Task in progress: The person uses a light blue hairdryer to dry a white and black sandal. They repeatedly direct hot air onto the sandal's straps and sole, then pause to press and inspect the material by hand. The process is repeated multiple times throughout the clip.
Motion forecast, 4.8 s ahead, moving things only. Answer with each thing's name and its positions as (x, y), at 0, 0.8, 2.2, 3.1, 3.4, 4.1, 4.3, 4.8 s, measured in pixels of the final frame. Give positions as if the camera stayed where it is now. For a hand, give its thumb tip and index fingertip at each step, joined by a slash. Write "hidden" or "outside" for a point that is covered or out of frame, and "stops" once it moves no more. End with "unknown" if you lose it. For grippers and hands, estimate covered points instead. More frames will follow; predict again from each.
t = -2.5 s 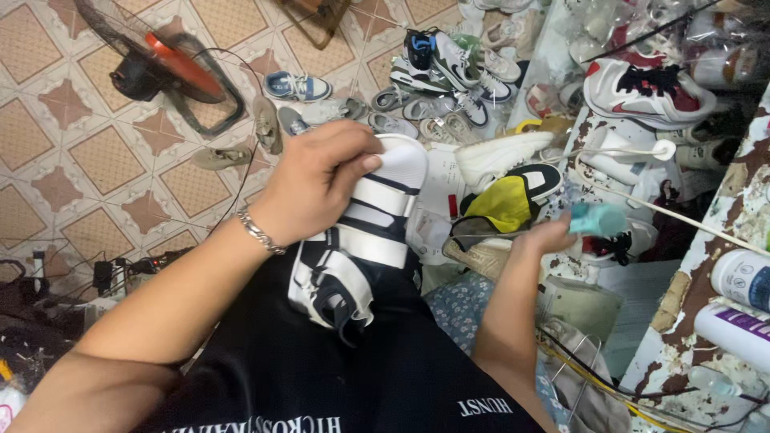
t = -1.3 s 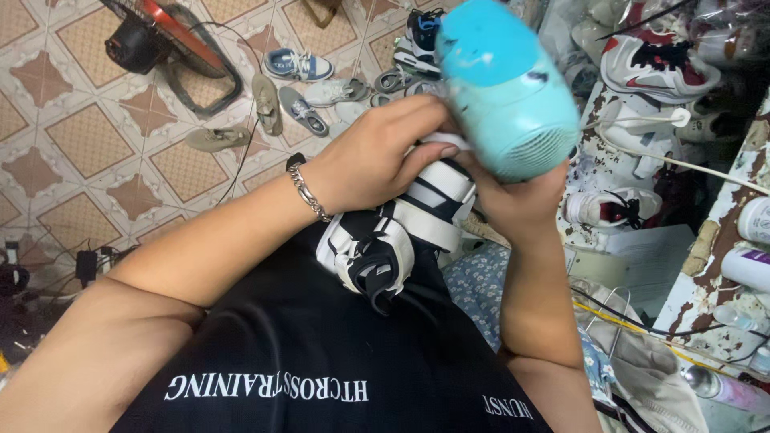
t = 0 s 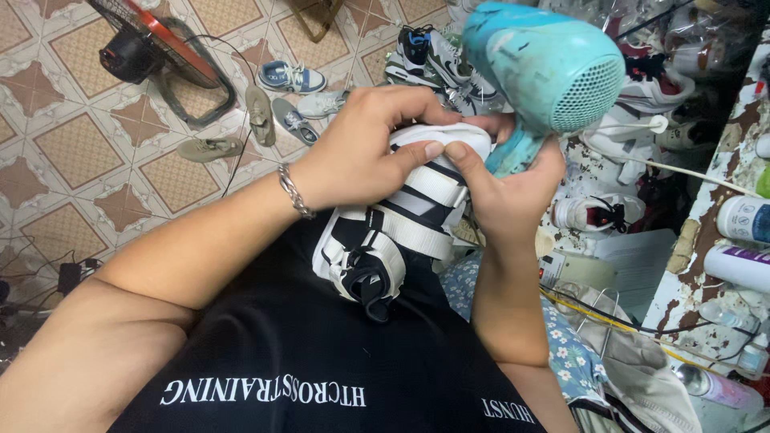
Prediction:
white and black sandal: (403, 219) (395, 209) (398, 194) stops
light blue hairdryer: (541, 75) (523, 53) (580, 150) (581, 162) (585, 160) (577, 163) (581, 158) (585, 142)
left hand: (440, 143)/(449, 128) (438, 136)/(440, 107) (432, 121)/(432, 99) stops
right hand: (454, 139)/(498, 131) (447, 120)/(489, 115) (567, 203)/(536, 196) (571, 211)/(538, 201) (567, 213)/(538, 203) (559, 215)/(535, 202) (562, 209)/(541, 194) (531, 191)/(530, 187)

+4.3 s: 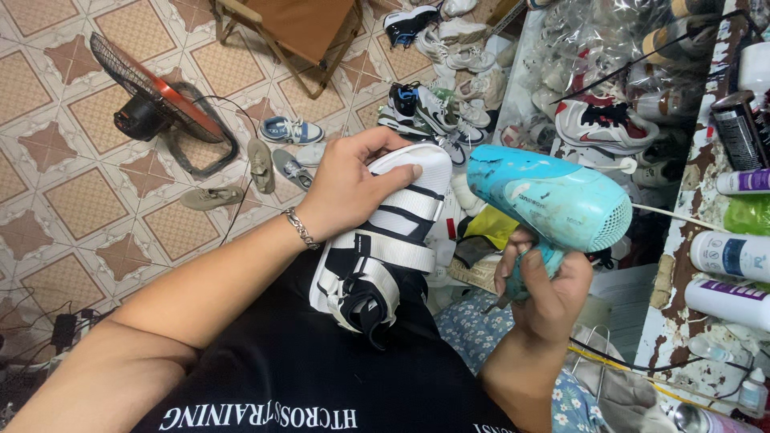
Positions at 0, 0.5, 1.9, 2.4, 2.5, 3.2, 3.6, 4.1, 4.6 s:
white and black sandal: (384, 242) (384, 242) (377, 246) (378, 247) (379, 247) (384, 251) (386, 259) (387, 254) (390, 252)
light blue hairdryer: (550, 201) (552, 187) (457, 132) (452, 132) (455, 132) (483, 129) (487, 135) (528, 122) (527, 117)
left hand: (411, 172)/(412, 155) (413, 175)/(415, 157) (416, 184)/(416, 142) (413, 185)/(418, 172) (414, 183)/(420, 172) (421, 183)/(424, 138) (425, 189)/(434, 171) (426, 186)/(441, 167) (427, 189)/(436, 161)
right hand: (537, 247)/(518, 234) (508, 232)/(509, 228) (435, 187)/(460, 179) (426, 185)/(451, 182) (430, 186)/(454, 179) (426, 186)/(455, 167) (432, 186)/(468, 167) (437, 184)/(468, 171) (442, 179)/(486, 168)

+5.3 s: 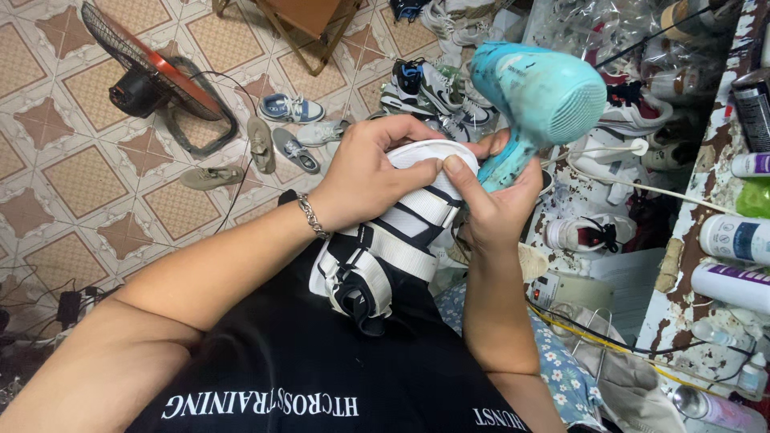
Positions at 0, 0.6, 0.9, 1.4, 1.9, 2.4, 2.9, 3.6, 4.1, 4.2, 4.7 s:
white and black sandal: (391, 235) (382, 224) stops
light blue hairdryer: (535, 99) (558, 205) (567, 196) (565, 193) (569, 194) (563, 198) (570, 196) (592, 204) (608, 200) (606, 203) (568, 202)
left hand: (435, 162)/(442, 139) (414, 146)/(420, 130) (415, 142)/(419, 126) stops
right hand: (450, 154)/(493, 146) (544, 253)/(578, 204) (550, 247)/(568, 205) (536, 241)/(556, 209) (542, 242)/(561, 208) (529, 246)/(559, 214) (536, 237)/(555, 213) (568, 254)/(591, 211) (581, 249)/(611, 211) (578, 247)/(603, 216) (546, 244)/(569, 213)

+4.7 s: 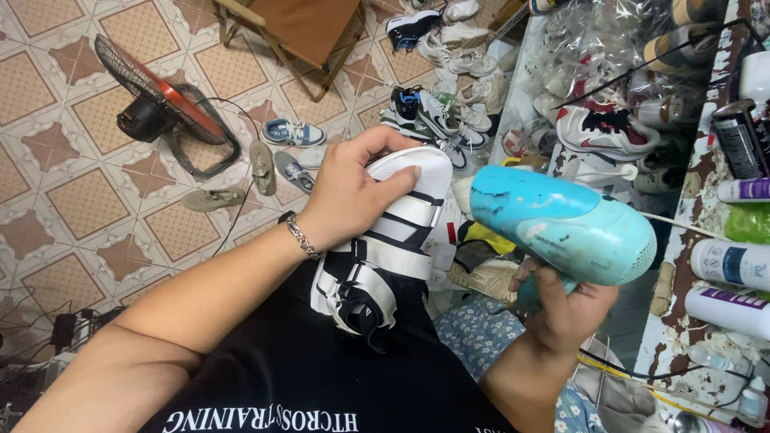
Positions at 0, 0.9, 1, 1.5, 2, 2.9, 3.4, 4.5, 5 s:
light blue hairdryer: (562, 226) (559, 222) (562, 224) (572, 226) (578, 226) (569, 216) (574, 218) (677, 239) (699, 257)
right hand: (543, 267)/(564, 237) (556, 269)/(552, 240) (552, 268)/(558, 236) (549, 266)/(560, 241) (556, 267)/(579, 234) (552, 253)/(548, 245) (554, 255)/(567, 233) (652, 291)/(669, 247) (698, 312)/(701, 275)

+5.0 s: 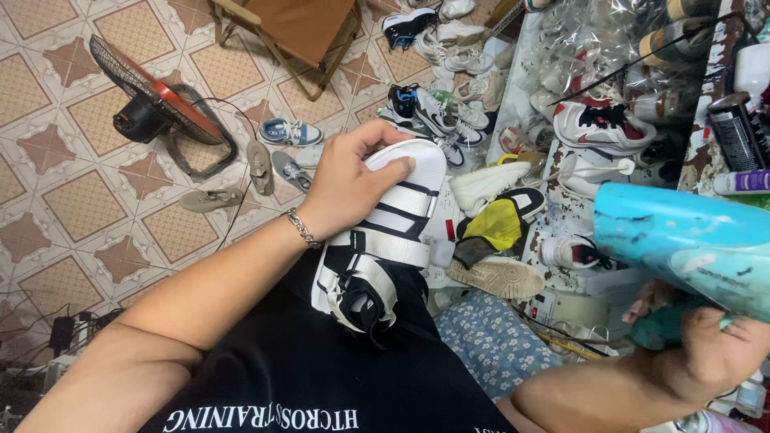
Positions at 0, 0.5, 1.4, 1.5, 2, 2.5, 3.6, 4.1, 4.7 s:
light blue hairdryer: (695, 253) (679, 249) (646, 235) (637, 234) (620, 222) (609, 224) (611, 228) (550, 186) (571, 223)
right hand: (695, 307)/(697, 270) (676, 305)/(672, 255) (631, 282)/(625, 256) (630, 287)/(629, 248) (608, 267)/(604, 235) (596, 269)/(590, 248) (605, 272)/(592, 245) (531, 214)/(532, 236) (552, 233)/(562, 232)

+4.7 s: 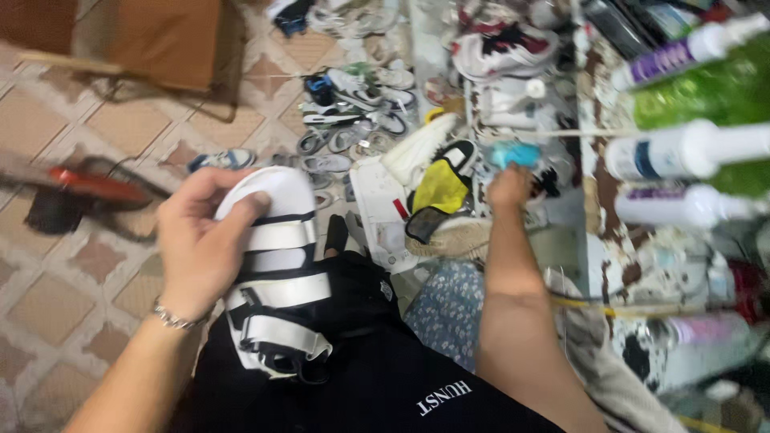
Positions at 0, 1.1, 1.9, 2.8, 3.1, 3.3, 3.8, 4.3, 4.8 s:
white and black sandal: (274, 274) (276, 281) (251, 311) (250, 308) (253, 307) (264, 303) (250, 310) (256, 296) (254, 239)
light blue hairdryer: (515, 156) (470, 174) stops
left hand: (261, 199)/(254, 177) (257, 208)/(249, 190) (210, 223)/(223, 210) (216, 224)/(219, 212) (215, 216)/(223, 215) (225, 225)/(231, 209) (218, 225)/(220, 217) (170, 222)/(220, 191) (181, 176)/(201, 165)
right hand: (499, 173)/(508, 169) (283, 185)/(280, 165) (259, 191)/(253, 188) (256, 204)/(250, 189) (251, 200)/(245, 191) (276, 180)/(281, 188) (256, 224)/(249, 185) (281, 184)/(272, 169) (275, 193)/(243, 185)

